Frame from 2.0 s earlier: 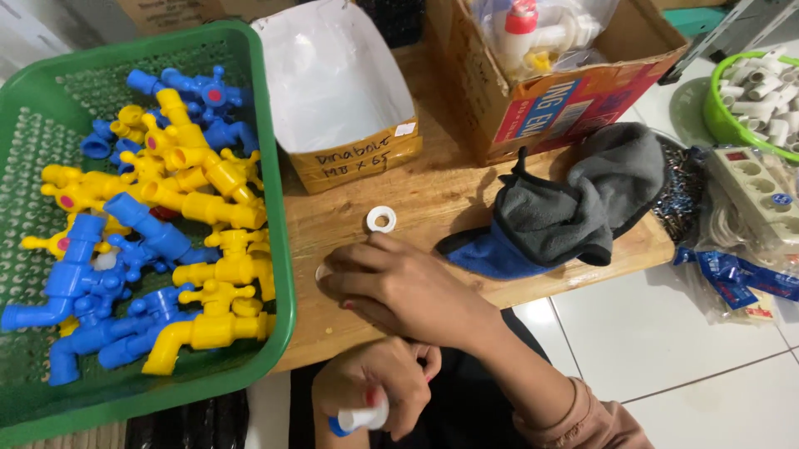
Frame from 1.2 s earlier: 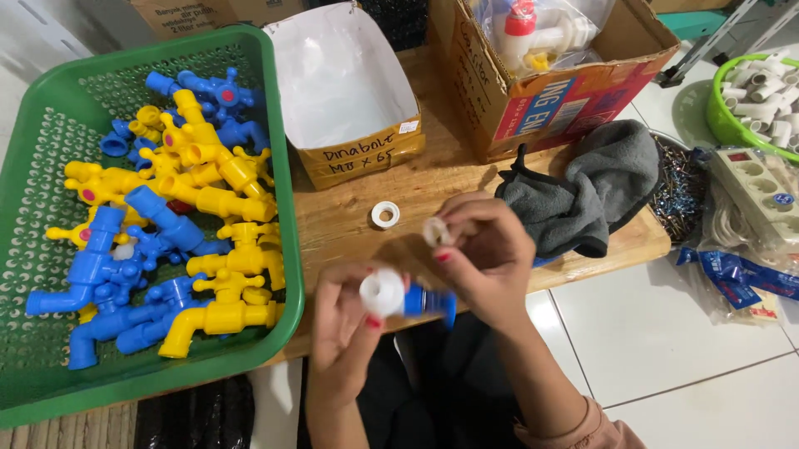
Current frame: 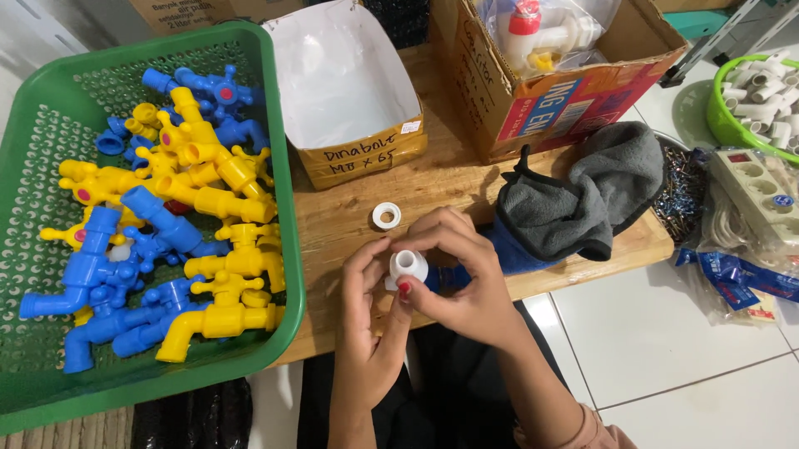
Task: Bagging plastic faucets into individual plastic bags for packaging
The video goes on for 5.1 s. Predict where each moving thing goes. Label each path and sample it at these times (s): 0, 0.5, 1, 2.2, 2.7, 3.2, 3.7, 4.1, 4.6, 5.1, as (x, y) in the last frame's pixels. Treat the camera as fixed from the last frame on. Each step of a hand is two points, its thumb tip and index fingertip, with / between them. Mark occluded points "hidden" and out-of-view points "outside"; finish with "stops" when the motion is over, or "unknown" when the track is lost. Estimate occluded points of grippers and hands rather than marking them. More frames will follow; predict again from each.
white faucet with blue lever: (417, 273) (419, 281) (420, 279) (413, 272) (413, 284) (419, 290) (433, 270) (431, 278) (444, 262) (439, 271)
translucent rubber washer: (407, 263) (409, 277) (412, 274) (412, 263) (409, 282) (409, 289) (419, 267) (417, 268) (421, 261) (416, 266)
left hand: (407, 290)/(388, 244) (407, 300)/(401, 269) (408, 299)/(402, 277) (405, 293)/(401, 280) (395, 292)/(395, 297) (391, 287)/(392, 289) (399, 269)/(410, 246) (418, 278)/(414, 252) (404, 272)/(403, 245) (410, 275)/(405, 253)
right hand: (398, 278)/(395, 252) (399, 292)/(399, 266) (405, 290)/(401, 265) (422, 291)/(426, 272) (421, 298)/(433, 297) (417, 302)/(416, 274) (418, 280)/(435, 247) (414, 286)/(427, 257) (443, 278)/(474, 232) (441, 284)/(456, 257)

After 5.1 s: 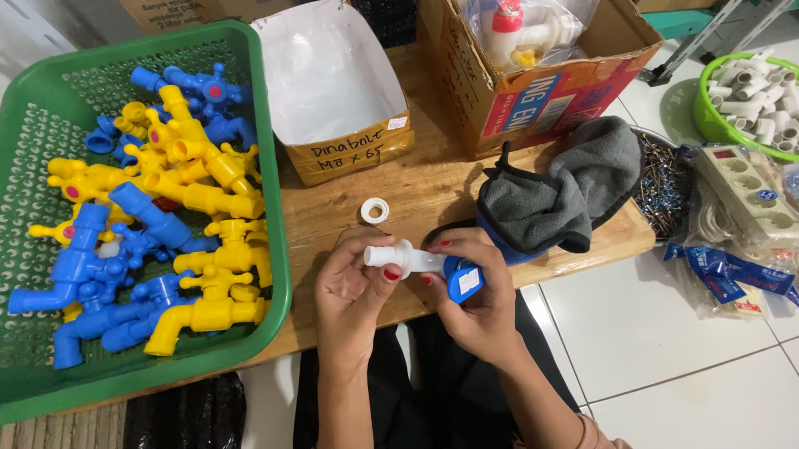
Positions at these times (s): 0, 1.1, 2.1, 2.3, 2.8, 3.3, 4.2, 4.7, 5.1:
white faucet with blue lever: (424, 263) (405, 265) (425, 287) (415, 273) (394, 259) (401, 271) (341, 291) (361, 291) (369, 267)
translucent rubber washer: (402, 258) (377, 261) (401, 278) (394, 264) (369, 248) (379, 259) (318, 283) (343, 280) (350, 259)
white plastic ring nut: (375, 211) (375, 211) (375, 211) (375, 211) (375, 211) (375, 211) (375, 211) (380, 228) (419, 213)
left hand: (396, 267)/(391, 246) (366, 261)/(372, 242) (392, 289)/(406, 261) (380, 282)/(394, 239) (356, 261)/(362, 226) (363, 269)/(375, 238) (332, 299)/(358, 296) (330, 292)/(377, 295) (353, 281)/(354, 240)
right hand: (427, 276)/(441, 249) (401, 304)/(423, 238) (468, 289)/(425, 312) (450, 295)/(429, 279) (404, 303)/(428, 237) (420, 350)/(409, 250) (408, 248)/(390, 206) (395, 257)/(380, 231) (428, 222)/(420, 196)

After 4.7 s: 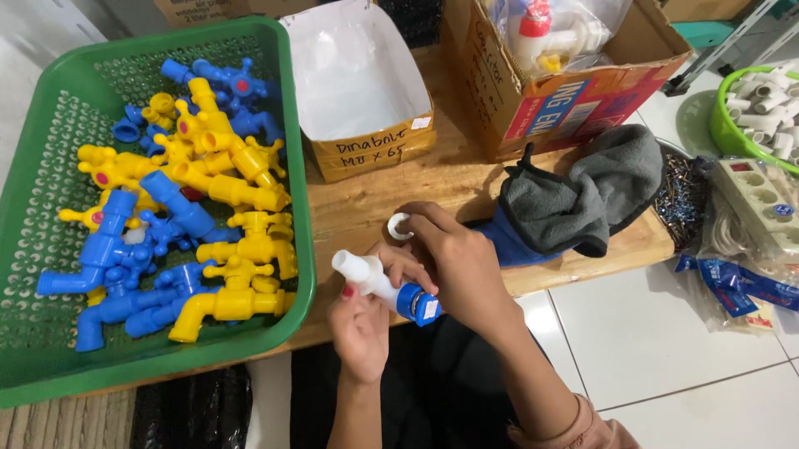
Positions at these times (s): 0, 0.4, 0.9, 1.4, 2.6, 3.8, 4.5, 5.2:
white faucet with blue lever: (385, 286) (390, 263) (432, 263) (425, 262) (423, 260) (430, 272) (419, 263) (424, 269)
translucent rubber washer: (367, 274) (371, 255) hidden hidden hidden hidden hidden hidden
white plastic ring nut: (399, 226) (442, 212) (448, 242) (434, 250) (422, 241) (435, 250) (417, 238) (422, 241)
left hand: (356, 285)/(398, 291) (374, 276)/(375, 236) (453, 272)/(439, 238) (443, 270)/(435, 240) (426, 277)/(421, 240) (430, 285)/(421, 243) (419, 281)/(408, 238) (423, 287)/(414, 243)
right hand: (413, 255)/(400, 229) (451, 221)/(443, 196) (457, 262)/(448, 213) (438, 275)/(425, 233) (428, 262)/(411, 224) (421, 296)/(429, 252) (422, 288)/(433, 237) (417, 293)/(414, 209)

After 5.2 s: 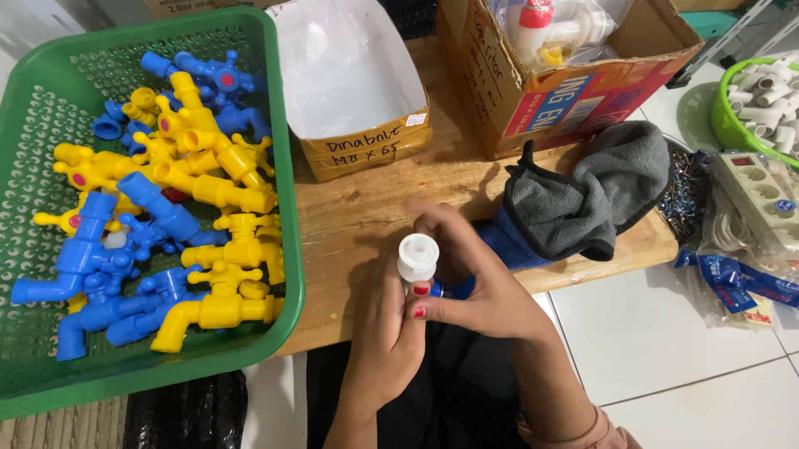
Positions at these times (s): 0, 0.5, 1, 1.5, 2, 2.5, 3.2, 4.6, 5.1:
white plastic ring nut: (418, 252) (419, 250) (431, 251) (426, 253) (426, 255) (420, 241) (428, 253) (433, 255) (439, 260)
left hand: (420, 296)/(410, 249) (420, 292)/(415, 247) (424, 286)/(426, 254) (421, 290)/(416, 255) (420, 290)/(420, 245) (415, 292)/(417, 278) (420, 293)/(422, 271) (427, 287)/(431, 258) (428, 292)/(435, 269)
right hand: (413, 307)/(409, 216) (414, 304)/(422, 253) (414, 305)/(411, 248) (418, 307)/(403, 231) (414, 310)/(397, 237) (415, 289)/(445, 258) (416, 308)/(429, 230) (422, 304)/(449, 275) (423, 309)/(434, 255)

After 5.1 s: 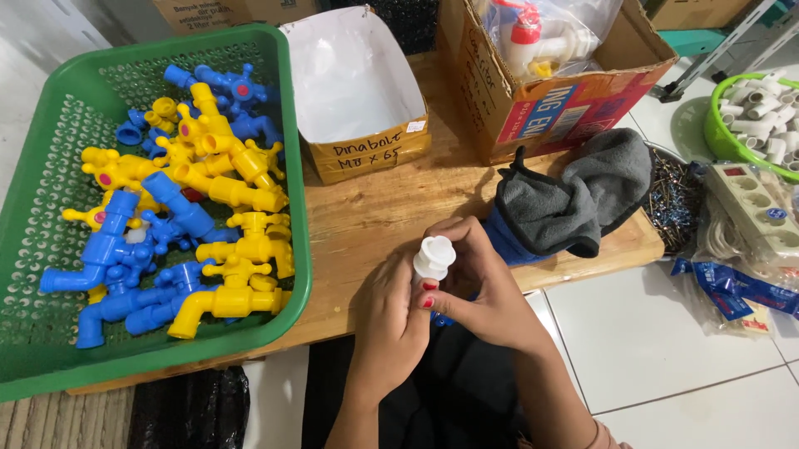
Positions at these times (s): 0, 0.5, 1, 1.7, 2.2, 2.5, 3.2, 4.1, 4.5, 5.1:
white faucet with blue lever: (428, 279) (430, 280) (435, 284) (443, 291) (439, 292) (443, 292) (439, 287) (441, 290) (437, 291) (436, 295)
white plastic ring nut: (437, 252) (435, 252) (441, 255) (452, 261) (447, 262) (454, 265) (444, 258) (447, 259) (443, 262) (447, 268)
left hand: (427, 282)/(434, 261) (430, 278)/(434, 256) (438, 281)/(435, 265) (444, 288)/(438, 261) (441, 288)/(436, 266) (449, 294)/(443, 250) (438, 283)/(437, 270) (441, 283)/(440, 278) (436, 286)/(436, 273) (438, 287)/(439, 257)
right hand: (422, 296)/(433, 248) (444, 271)/(413, 238) (450, 267)/(432, 206) (445, 281)/(424, 246) (445, 282)/(427, 233) (441, 297)/(423, 237) (448, 276)/(424, 222) (443, 280)/(429, 245) (447, 281)/(425, 242) (441, 290)/(435, 257)

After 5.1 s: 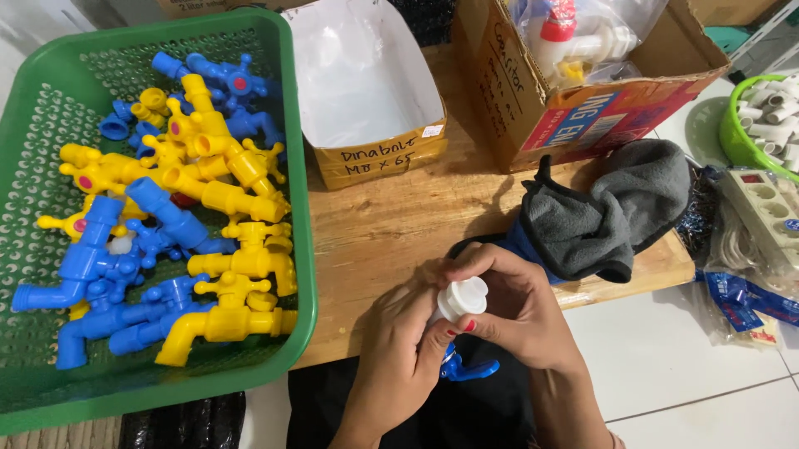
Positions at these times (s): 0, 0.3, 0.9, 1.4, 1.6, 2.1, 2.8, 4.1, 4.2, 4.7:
white faucet with blue lever: (454, 324) (455, 323) (440, 296) (432, 256) (425, 249) (424, 253) (418, 259) (412, 237) stops
white plastic ring nut: (468, 296) (468, 293) (457, 265) (474, 249) (461, 239) (459, 240) hidden (449, 222) stops
clear plastic bag: hidden hidden hidden hidden hidden hidden hidden (357, 69) (358, 65) (352, 5)
left hand: (459, 318)/(456, 279) (461, 312)/(460, 278) (458, 301)/(449, 277) (442, 304)/(393, 242) (437, 303)/(390, 240) (434, 306)/(439, 262) (420, 297)/(424, 261) (364, 131)/(366, 141) (360, 126)/(366, 136) (361, 85)/(341, 59)
right hand: (462, 322)/(453, 281) (460, 314)/(457, 275) (457, 289)/(448, 256) (464, 268)/(473, 239) (456, 265)/(462, 226) (454, 280)/(473, 208) (462, 285)/(442, 251) (401, 135)/(390, 128) (392, 131)/(381, 122) (389, 56)/(402, 58)

